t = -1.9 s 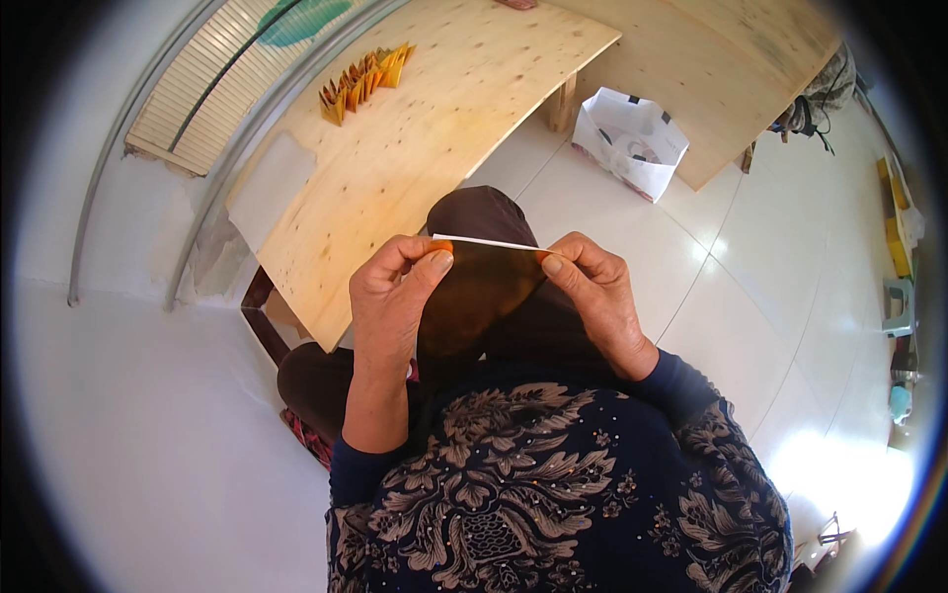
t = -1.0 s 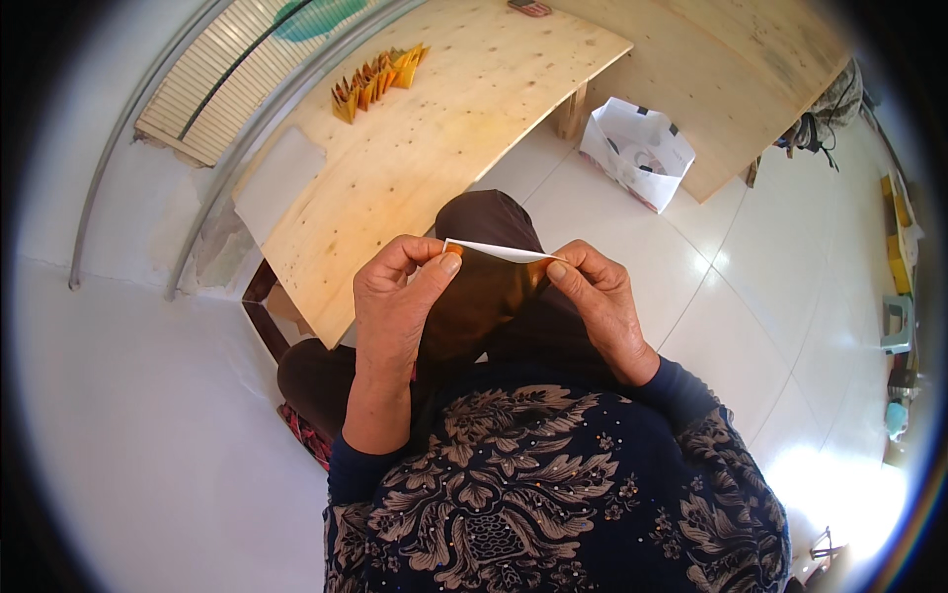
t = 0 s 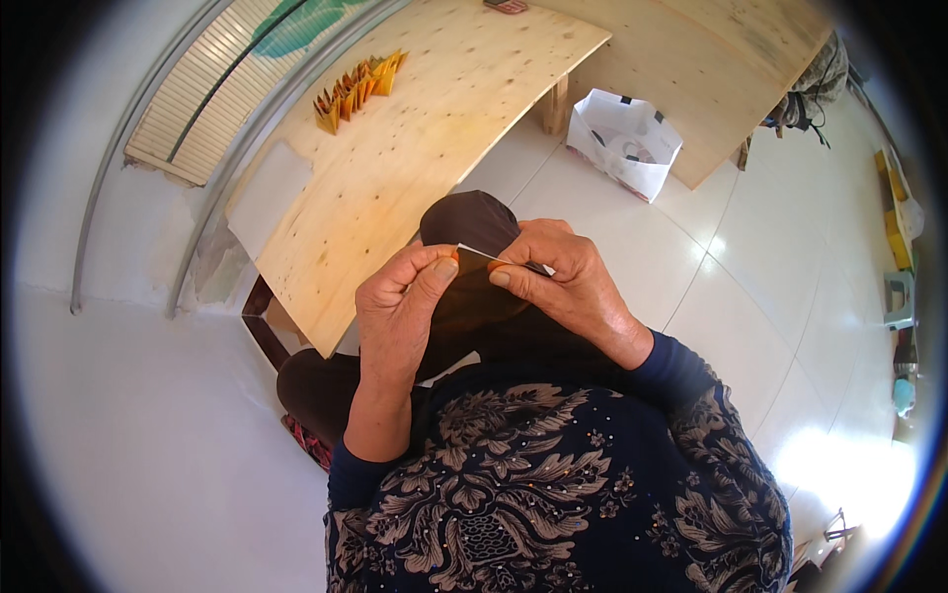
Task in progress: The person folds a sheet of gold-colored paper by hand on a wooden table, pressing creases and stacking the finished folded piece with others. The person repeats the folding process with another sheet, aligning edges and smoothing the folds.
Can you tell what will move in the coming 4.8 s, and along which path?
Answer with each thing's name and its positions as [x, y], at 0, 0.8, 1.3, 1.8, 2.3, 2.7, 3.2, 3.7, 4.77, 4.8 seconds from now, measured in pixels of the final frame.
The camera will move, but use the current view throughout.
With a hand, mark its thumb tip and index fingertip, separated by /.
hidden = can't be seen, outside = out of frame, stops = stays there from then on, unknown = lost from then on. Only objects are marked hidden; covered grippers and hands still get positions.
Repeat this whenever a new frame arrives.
gold foil paper sheet: [474, 296] [467, 303] [454, 296] [456, 294] [460, 293] [466, 295] [467, 286] [507, 253] [491, 257] [490, 259]
left hand: [451, 264]/[453, 257] [435, 268]/[431, 261] [404, 260]/[399, 250] [409, 261]/[405, 255] [417, 259]/[417, 253] [422, 263]/[420, 259] [477, 275]/[468, 268] [405, 297]/[395, 290] [365, 283]/[361, 273] [364, 284]/[361, 273]
right hand: [494, 279]/[506, 273] [503, 287]/[509, 278] [517, 261]/[512, 257] [524, 255]/[519, 260] [527, 261]/[527, 268] [533, 268]/[530, 274] [491, 277]/[488, 249] [614, 187]/[604, 186] [622, 188]/[609, 178] [622, 188]/[609, 178]

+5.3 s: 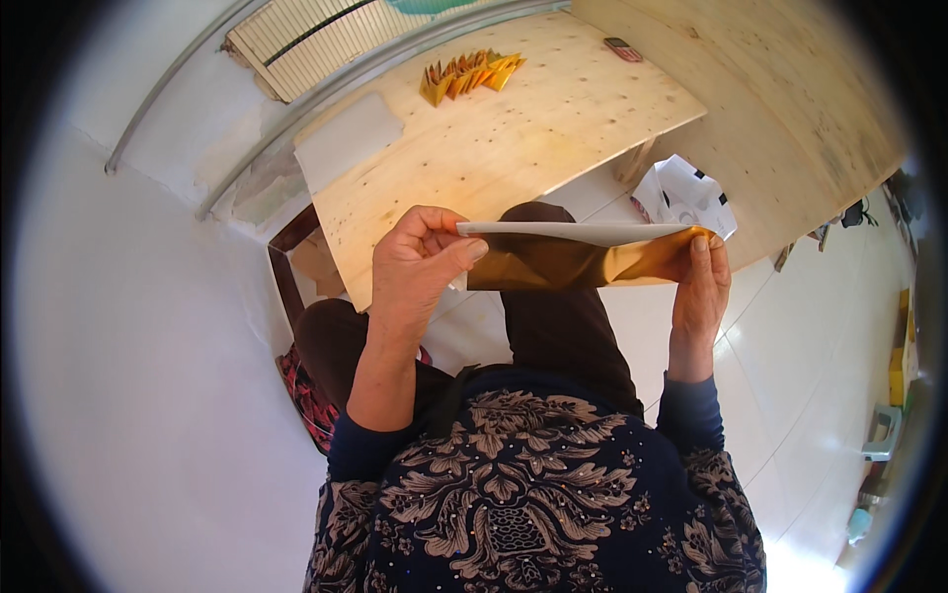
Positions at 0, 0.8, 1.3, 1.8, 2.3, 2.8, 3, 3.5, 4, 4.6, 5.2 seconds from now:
gold foil paper sheet: [581, 258] [570, 252] [559, 251] [535, 257] [533, 259] [493, 249] [437, 236] [409, 229] stops
left hand: [475, 244]/[461, 226] [460, 234]/[455, 225] [441, 237]/[435, 230] [419, 250]/[414, 243] [420, 251]/[418, 248] [377, 245]/[377, 242] [342, 248]/[343, 249] [349, 246]/[354, 250] [353, 252]/[347, 253] [448, 206]/[425, 190] [389, 244]/[359, 230]
right hand: [703, 238]/[690, 230] [696, 232]/[683, 225] [691, 230]/[677, 221] [671, 222]/[656, 216] [669, 221]/[657, 217] [609, 199]/[601, 205] [523, 175]/[521, 189] [456, 187]/[462, 175] [456, 195]/[455, 191] [461, 199]/[456, 191] [425, 194]/[422, 178]

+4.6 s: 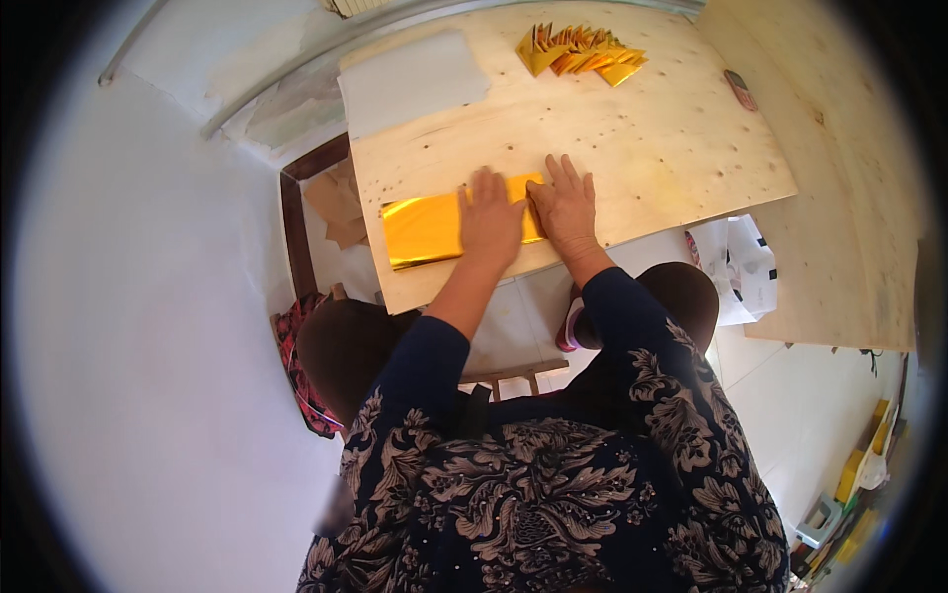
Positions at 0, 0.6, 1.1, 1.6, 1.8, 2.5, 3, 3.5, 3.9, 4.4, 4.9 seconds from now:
gold foil paper sheet: [462, 221] [467, 219] [467, 222] [464, 222] [465, 222] [473, 223] [474, 220] [478, 220] [485, 252] [535, 240] [625, 369]
left hand: [520, 203]/[496, 172] [436, 224]/[403, 195] [435, 224]/[403, 196] [519, 276]/[498, 227] [478, 293]/[445, 247] [460, 309]/[434, 253] [460, 207]/[443, 177] [454, 225]/[413, 194] [473, 273]/[436, 228] [516, 253]/[519, 239] [580, 331]/[567, 255]
right hand: [535, 196]/[532, 184] [501, 183]/[502, 162] [485, 213]/[500, 176] [518, 215]/[533, 179] [517, 215]/[531, 179] [513, 269]/[527, 228] [459, 202]/[456, 171] [516, 203]/[530, 168] [524, 246]/[541, 207] [616, 265]/[643, 205] [672, 353]/[678, 345]

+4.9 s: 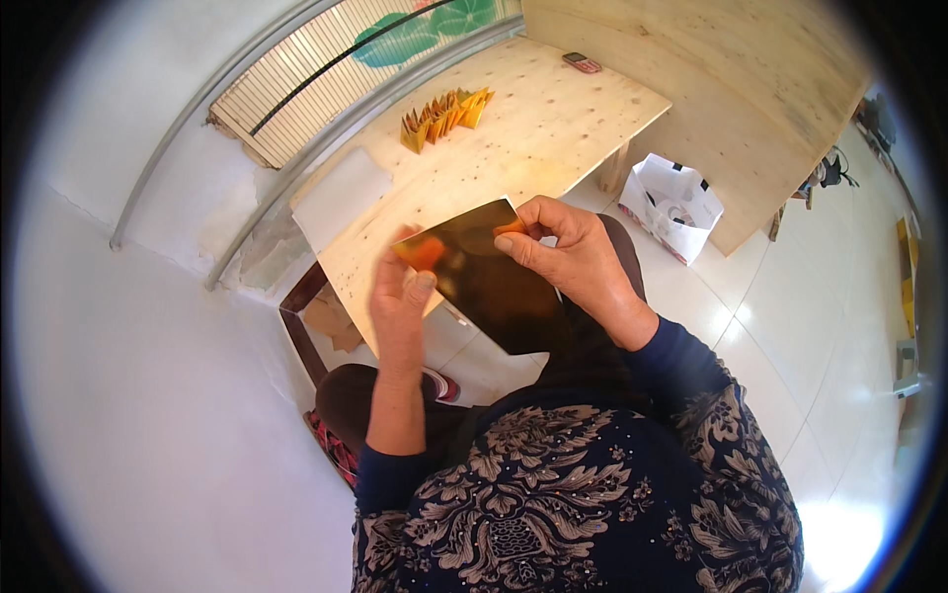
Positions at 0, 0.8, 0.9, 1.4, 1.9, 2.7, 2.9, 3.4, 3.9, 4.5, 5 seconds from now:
gold foil paper sheet: [486, 276] [466, 283] [477, 272] [495, 271] [531, 296] [512, 307] [512, 314] [510, 321] [509, 304] [506, 305] [523, 299]
left hand: [434, 263]/[415, 232] [323, 263]/[323, 255] [322, 271]/[320, 266] [330, 273]/[321, 261] [522, 282]/[523, 272] [506, 275]/[499, 276] [503, 278]/[499, 278] [513, 281]/[502, 280] [476, 265]/[471, 260] [452, 264]/[444, 259] [517, 272]/[509, 270]
right hand: [499, 243]/[511, 239] [567, 267]/[571, 254] [575, 249]/[581, 239] [591, 232]/[582, 234] [542, 295]/[554, 272] [537, 298]/[542, 278] [539, 298]/[542, 280] [539, 296]/[543, 282] [549, 288]/[555, 280] [565, 271]/[563, 273] [540, 284]/[530, 244]

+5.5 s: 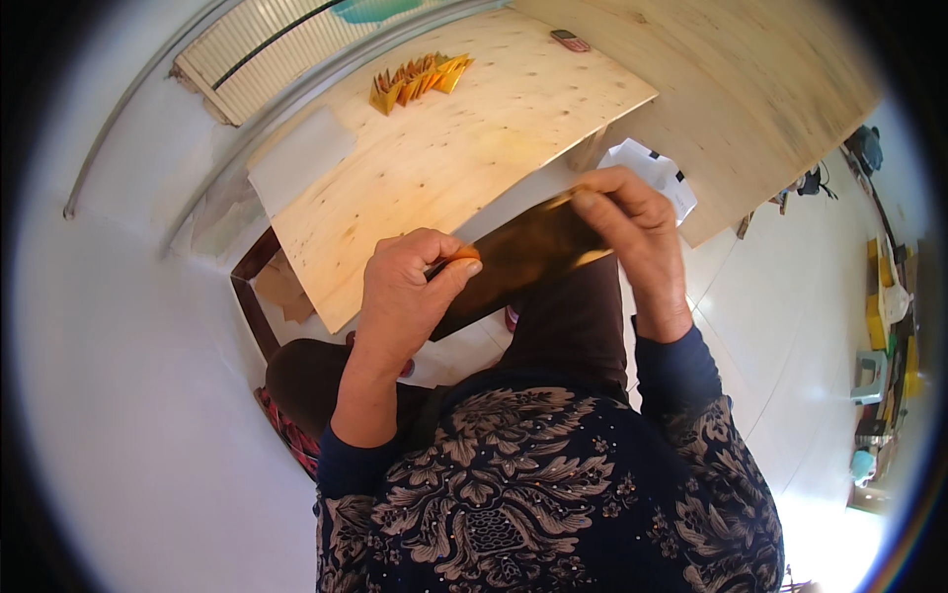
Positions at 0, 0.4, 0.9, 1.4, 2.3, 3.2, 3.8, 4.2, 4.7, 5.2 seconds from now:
gold foil paper sheet: [518, 258] [500, 235] [479, 226] [436, 234] [376, 252] [372, 250] [374, 250] [371, 252] [377, 245] [378, 246]
left hand: [470, 263]/[461, 258] [387, 259]/[381, 255] [351, 250]/[350, 245] [322, 250]/[322, 249] [316, 271]/[309, 270] [353, 267]/[317, 262] stops
right hand: [580, 200]/[575, 194] [640, 162]/[629, 159] [639, 167]/[631, 158] [547, 157]/[542, 159] [416, 201]/[420, 195] [381, 206]/[381, 199] [396, 231]/[398, 195] [399, 230]/[398, 197] [348, 367]/[350, 347] [374, 498]/[361, 479]

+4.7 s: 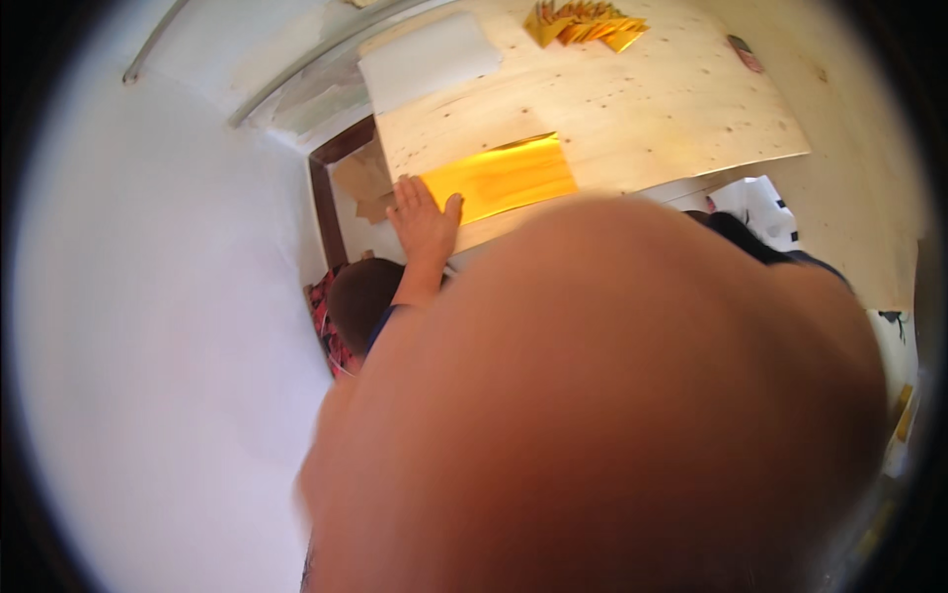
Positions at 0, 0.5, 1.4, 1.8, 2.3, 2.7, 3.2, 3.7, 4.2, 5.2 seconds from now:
gold foil paper sheet: [492, 179] [494, 183] [490, 183] [493, 189] [493, 197] [499, 202] [507, 209] [523, 238] [572, 244] [531, 208]
left hand: [455, 202]/[411, 182] [461, 197]/[415, 177] [453, 201]/[412, 179] [491, 183]/[452, 154] [476, 203]/[437, 174] [474, 209]/[435, 181] [474, 221]/[436, 191] [542, 220]/[524, 166] [570, 228]/[565, 218] [462, 217]/[462, 201]
right hand: [522, 443]/[525, 413] [505, 569]/[495, 548] [477, 182]/[482, 145] [524, 176]/[533, 139] [527, 192]/[535, 154] [497, 211]/[501, 172] [573, 219]/[574, 223] [583, 246]/[582, 242] [620, 227]/[622, 208] [601, 175]/[600, 167]

